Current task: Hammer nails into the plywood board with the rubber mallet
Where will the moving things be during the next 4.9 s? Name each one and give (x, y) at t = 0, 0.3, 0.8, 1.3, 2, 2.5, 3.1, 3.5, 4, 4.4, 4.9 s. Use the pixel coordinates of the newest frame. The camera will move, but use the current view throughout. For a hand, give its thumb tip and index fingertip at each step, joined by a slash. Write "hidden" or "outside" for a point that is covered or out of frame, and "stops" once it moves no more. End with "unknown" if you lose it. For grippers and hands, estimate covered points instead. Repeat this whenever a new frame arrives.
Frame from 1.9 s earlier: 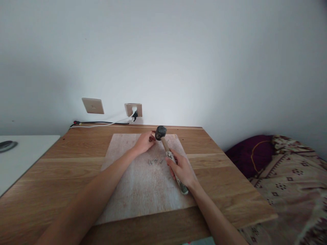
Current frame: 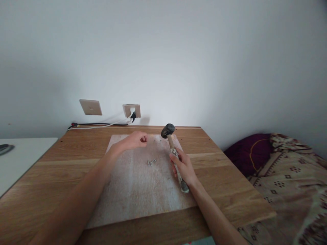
rubber mallet: (174, 153) (174, 153) (174, 151) (163, 153) (163, 155) (164, 156) (164, 156) (164, 156) (163, 156) (163, 155) (168, 152)
left hand: (146, 144)/(147, 144) (145, 143)/(147, 145) (147, 143)/(149, 142) (149, 143)/(149, 143) (146, 144)/(150, 134) (146, 143)/(150, 136) (147, 143)/(150, 135) (146, 144)/(150, 135) (146, 143)/(150, 136) (146, 143)/(150, 136) (150, 144)/(150, 140)
right hand: (169, 154)/(171, 157) (169, 154)/(171, 156) (168, 152)/(169, 152) (159, 156)/(160, 158) (160, 159)/(157, 155) (160, 159)/(157, 153) (160, 159)/(157, 153) (160, 159)/(158, 154) (160, 159)/(158, 153) (160, 159)/(158, 153) (163, 155)/(161, 149)

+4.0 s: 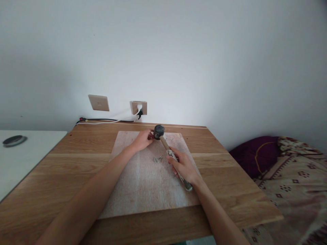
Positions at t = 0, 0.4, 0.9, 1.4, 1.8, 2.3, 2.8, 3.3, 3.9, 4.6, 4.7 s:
rubber mallet: (170, 153) (170, 153) (175, 150) (177, 148) (177, 148) (177, 148) (173, 151) (164, 154) stops
small metal nail: hidden hidden hidden hidden hidden (157, 136) (148, 138) (148, 137) hidden hidden hidden
left hand: (152, 140)/(156, 134) (152, 140)/(156, 133) (156, 141)/(156, 137) (162, 162)/(163, 162) (163, 162)/(164, 164) (156, 141)/(159, 142) (147, 139)/(148, 139) (148, 140)/(150, 136) stops
right hand: (167, 156)/(164, 151) (167, 157)/(164, 150) (170, 152)/(168, 146) (172, 149)/(172, 152) (172, 149)/(171, 150) (172, 149)/(171, 149) (168, 152)/(166, 147) (160, 156)/(158, 153) stops

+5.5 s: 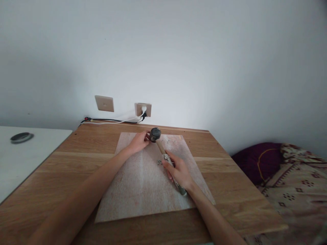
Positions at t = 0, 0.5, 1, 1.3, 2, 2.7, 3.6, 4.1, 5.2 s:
rubber mallet: (166, 157) (177, 152) (174, 153) (176, 152) (175, 153) (174, 154) (172, 154) (164, 151) (159, 157)
small metal nail: hidden hidden hidden (154, 140) (145, 139) hidden (146, 139) (147, 138) hidden
left hand: (148, 142)/(153, 136) (158, 163)/(162, 161) (159, 164)/(160, 165) (152, 146)/(154, 145) (145, 140)/(145, 140) (139, 141)/(143, 143) (145, 141)/(147, 141) (146, 141)/(147, 139) (146, 142)/(148, 135)
right hand: (163, 161)/(161, 152) (172, 153)/(171, 152) (170, 154)/(167, 151) (171, 154)/(170, 154) (170, 155)/(168, 149) (169, 155)/(168, 154) (168, 156)/(166, 153) (157, 152)/(156, 151) (156, 160)/(153, 154)

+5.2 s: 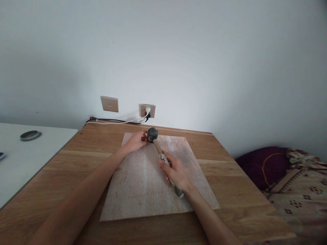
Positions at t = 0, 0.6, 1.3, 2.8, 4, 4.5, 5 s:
rubber mallet: (163, 158) (163, 158) (179, 150) (171, 154) (162, 155) (178, 150) (173, 152)
left hand: (149, 142)/(152, 135) (148, 143)/(151, 136) (164, 164)/(168, 165) (144, 141)/(146, 143) (143, 141)/(145, 137) (164, 160)/(167, 164) (138, 140)/(140, 139)
right hand: (159, 161)/(156, 155) (159, 161)/(156, 156) (174, 149)/(175, 152) (165, 154)/(166, 158) (157, 157)/(156, 157) (172, 149)/(172, 150) (169, 152)/(168, 152)

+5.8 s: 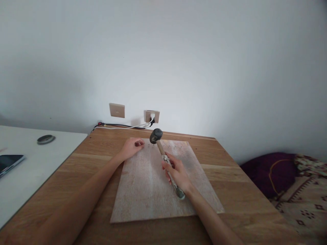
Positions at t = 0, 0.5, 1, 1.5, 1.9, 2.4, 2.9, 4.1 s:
rubber mallet: (166, 159) (162, 156) (158, 159) (159, 160) (189, 182) (178, 180) (173, 181) (173, 181)
plywood board: (162, 176) (162, 176) (162, 176) (162, 176) (162, 176) (162, 176) (175, 179) (171, 177)
left hand: (143, 146)/(144, 146) (143, 146)/(145, 146) (142, 146)/(144, 143) (142, 147)/(145, 141) (143, 147)/(145, 141) (138, 145)/(138, 139) (144, 155)/(152, 147) (152, 154)/(148, 155)
right hand: (161, 161)/(159, 158) (156, 157)/(155, 152) (154, 162)/(151, 156) (155, 163)/(155, 153) (184, 173)/(184, 176) (175, 179)/(174, 178) (217, 207)/(214, 192) (225, 219)/(221, 205)

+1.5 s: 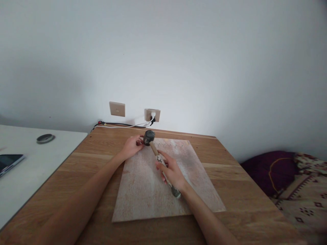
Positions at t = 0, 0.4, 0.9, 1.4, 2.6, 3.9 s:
rubber mallet: (160, 159) (190, 181) (180, 179) (174, 180) stops
plywood board: (163, 175) (163, 175) (163, 175) (176, 178) (174, 176) (153, 177)
left hand: (142, 146)/(145, 140) (144, 146)/(146, 140) (139, 144)/(138, 138) (145, 153)/(152, 146) (153, 153)/(149, 153) unknown
right hand: (156, 162)/(156, 152) (185, 172)/(186, 175) (177, 178)/(175, 177) (218, 206)/(215, 191) (226, 217)/(222, 203) (177, 143)/(177, 143)

